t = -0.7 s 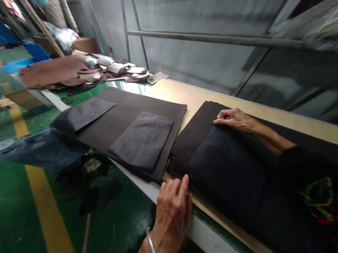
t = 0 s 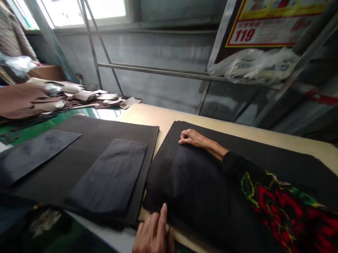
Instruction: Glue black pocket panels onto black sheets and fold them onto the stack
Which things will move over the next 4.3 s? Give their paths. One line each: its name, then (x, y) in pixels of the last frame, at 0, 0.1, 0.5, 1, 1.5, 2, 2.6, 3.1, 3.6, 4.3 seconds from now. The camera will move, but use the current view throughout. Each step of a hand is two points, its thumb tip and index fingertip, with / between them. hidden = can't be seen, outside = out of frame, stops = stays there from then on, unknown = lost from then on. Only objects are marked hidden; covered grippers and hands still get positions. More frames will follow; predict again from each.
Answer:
black pocket panel: (199, 181) (199, 181) (196, 182) (197, 190) (193, 191) (194, 189) (197, 183) (200, 186) (200, 186) (195, 189)
left hand: (167, 224)/(166, 204) (167, 224)/(167, 204) (166, 223)/(167, 203) (161, 219)/(164, 201) (160, 222)/(162, 203) (186, 143)/(185, 138) (190, 154)/(190, 148) (190, 154)/(192, 147) (196, 155)/(195, 149) unknown
right hand: (179, 142)/(184, 141) (178, 142)/(183, 141) (177, 142)/(182, 141) (183, 143)/(183, 146) (178, 157)/(178, 148) (181, 157)/(176, 151) (224, 154)/(219, 153) (228, 161)/(226, 148) (233, 153)/(223, 142) (186, 154)/(187, 149)

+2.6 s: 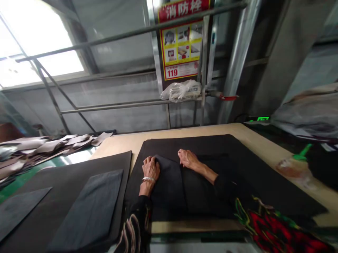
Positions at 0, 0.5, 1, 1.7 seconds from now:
right hand: (178, 153)/(177, 154) (178, 157)/(176, 149) (178, 150)/(173, 145) (153, 164)/(154, 160)

